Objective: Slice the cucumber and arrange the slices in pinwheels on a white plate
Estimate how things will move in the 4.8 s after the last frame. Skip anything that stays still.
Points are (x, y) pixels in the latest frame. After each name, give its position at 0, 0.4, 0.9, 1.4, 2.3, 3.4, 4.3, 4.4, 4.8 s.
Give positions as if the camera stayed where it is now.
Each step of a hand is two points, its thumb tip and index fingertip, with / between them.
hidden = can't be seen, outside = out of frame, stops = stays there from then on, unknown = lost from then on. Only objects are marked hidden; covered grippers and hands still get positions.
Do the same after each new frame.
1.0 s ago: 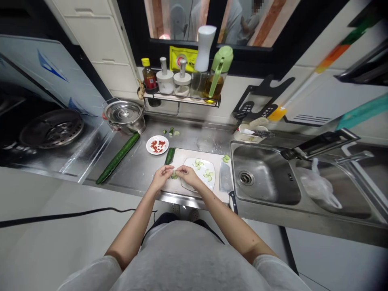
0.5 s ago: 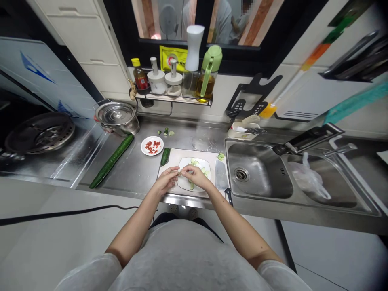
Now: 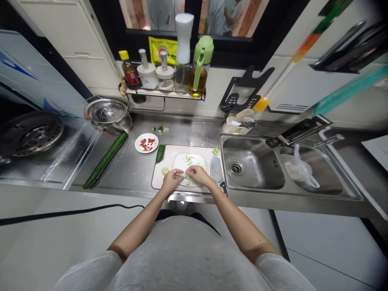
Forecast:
left hand: (184, 177)/(183, 173) (184, 179)/(185, 177) (184, 178)/(185, 177) (185, 178)/(184, 177) (185, 173)/(187, 170) (162, 174)/(161, 171) (166, 172)/(164, 170) (165, 172)/(164, 170) (164, 171)/(163, 166)
right hand: (187, 172)/(187, 174) (188, 176)/(188, 175) (189, 176)/(189, 176) (190, 177)/(190, 176) (213, 165)/(216, 171) (228, 158)/(223, 168) (226, 159)/(222, 170) (226, 159)/(222, 170) (221, 161)/(219, 170)

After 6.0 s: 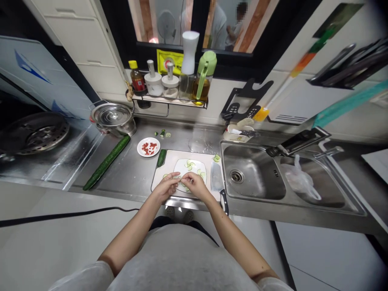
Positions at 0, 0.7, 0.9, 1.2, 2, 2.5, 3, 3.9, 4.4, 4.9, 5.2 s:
left hand: (181, 178)/(180, 173) (180, 172)/(178, 165) (179, 171)/(177, 165) (178, 170)/(177, 164) (176, 170)/(177, 167) (176, 171)/(177, 167) (176, 171)/(178, 167) (165, 166)/(166, 163) (154, 177)/(154, 173) (166, 181)/(167, 178) (167, 183)/(169, 179)
right hand: (182, 180)/(182, 181) (181, 174)/(183, 177) (180, 174)/(182, 178) (179, 174)/(181, 176) (182, 173)/(182, 174) (179, 177)/(180, 176) (180, 177)/(180, 176) (196, 168)/(195, 166) (224, 177)/(223, 176) (192, 188)/(188, 184) (191, 189)/(188, 184)

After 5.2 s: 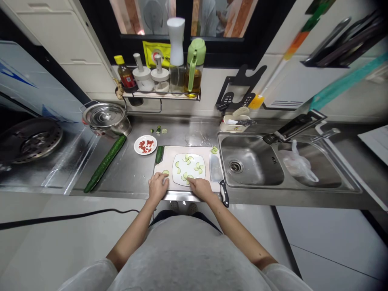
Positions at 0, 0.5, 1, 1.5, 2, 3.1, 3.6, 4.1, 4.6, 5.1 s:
thin cucumber slice: (166, 173) (166, 173) (166, 173) (166, 173) (169, 171) (177, 167) (178, 169) (177, 167) (177, 166) (179, 168)
left hand: (167, 179)/(168, 175) (184, 185)/(183, 181) (159, 174)/(156, 170) (164, 174)/(162, 172) (168, 170)/(166, 167) (177, 168)/(176, 161) (177, 169)/(175, 167) (173, 167)/(174, 165) (175, 166)/(174, 165) (178, 166)/(176, 165)
right hand: (191, 182)/(187, 178) (201, 176)/(200, 171) (213, 173)/(210, 169) (212, 172)/(210, 169) (207, 170)/(205, 170) (183, 168)/(183, 170) (181, 168)/(183, 168) (181, 165)/(181, 165) (181, 165)/(182, 164) (200, 159)/(200, 160)

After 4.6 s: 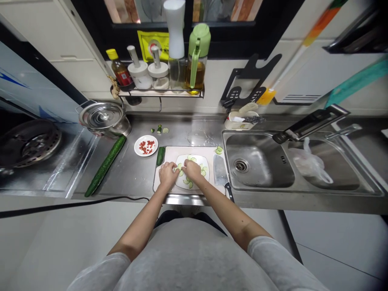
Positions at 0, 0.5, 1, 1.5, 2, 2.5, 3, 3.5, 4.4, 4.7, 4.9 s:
small red garnish piece: hidden hidden hidden hidden hidden hidden hidden (151, 143) (191, 171) (192, 169) (192, 165)
left hand: (177, 168)/(176, 167) (180, 168)/(178, 167) (176, 166)/(174, 166) (170, 167)/(169, 166) (154, 162)/(153, 161) (142, 152)/(141, 150) (149, 143)/(150, 144) (151, 142)/(151, 144) (190, 170)/(190, 172) (192, 170)/(192, 171) (191, 167)/(192, 167)
right hand: (184, 167)/(185, 166) (204, 161)/(204, 162) (205, 169)/(207, 169) (206, 168)/(208, 170) (228, 160)/(229, 163) (221, 160)/(222, 163) (215, 160)/(216, 164) (217, 162)/(217, 166) (193, 172)/(193, 174) (195, 171)/(195, 173) (194, 167)/(194, 169)

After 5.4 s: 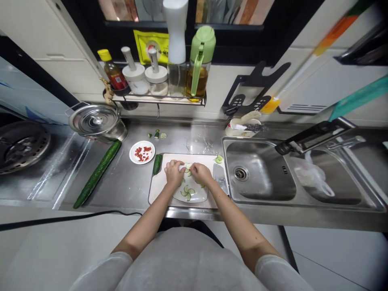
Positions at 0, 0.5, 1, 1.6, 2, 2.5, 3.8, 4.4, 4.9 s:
small red garnish piece: hidden hidden hidden hidden hidden (143, 153) (147, 157) (196, 178) (199, 180)
left hand: (185, 167)/(184, 164) (188, 169)/(186, 164) (188, 168)/(186, 163) (143, 156)/(142, 155) (144, 152)/(142, 153) (146, 152)/(143, 151) (152, 156)/(150, 157) (194, 178)/(194, 178) (198, 180)/(199, 179)
right hand: (192, 169)/(192, 171) (192, 169)/(192, 170) (192, 167)/(192, 168) (211, 173)/(212, 176) (209, 174)/(209, 177) (209, 177)/(209, 180) (205, 181)/(205, 183) (199, 179)/(197, 178) (203, 181)/(202, 182)

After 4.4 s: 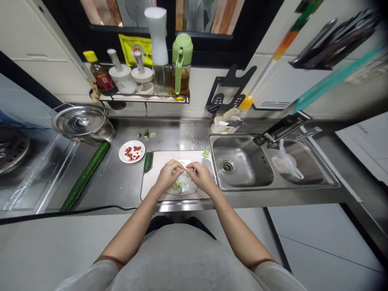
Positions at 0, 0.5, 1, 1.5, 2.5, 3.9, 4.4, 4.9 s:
small red garnish piece: (185, 168) (188, 171) (191, 172) stops
right hand: (188, 169)/(186, 169) (192, 171)/(191, 173) (194, 173)/(194, 175) (193, 173)/(193, 174) (196, 170)/(195, 170) (193, 173)/(192, 174) stops

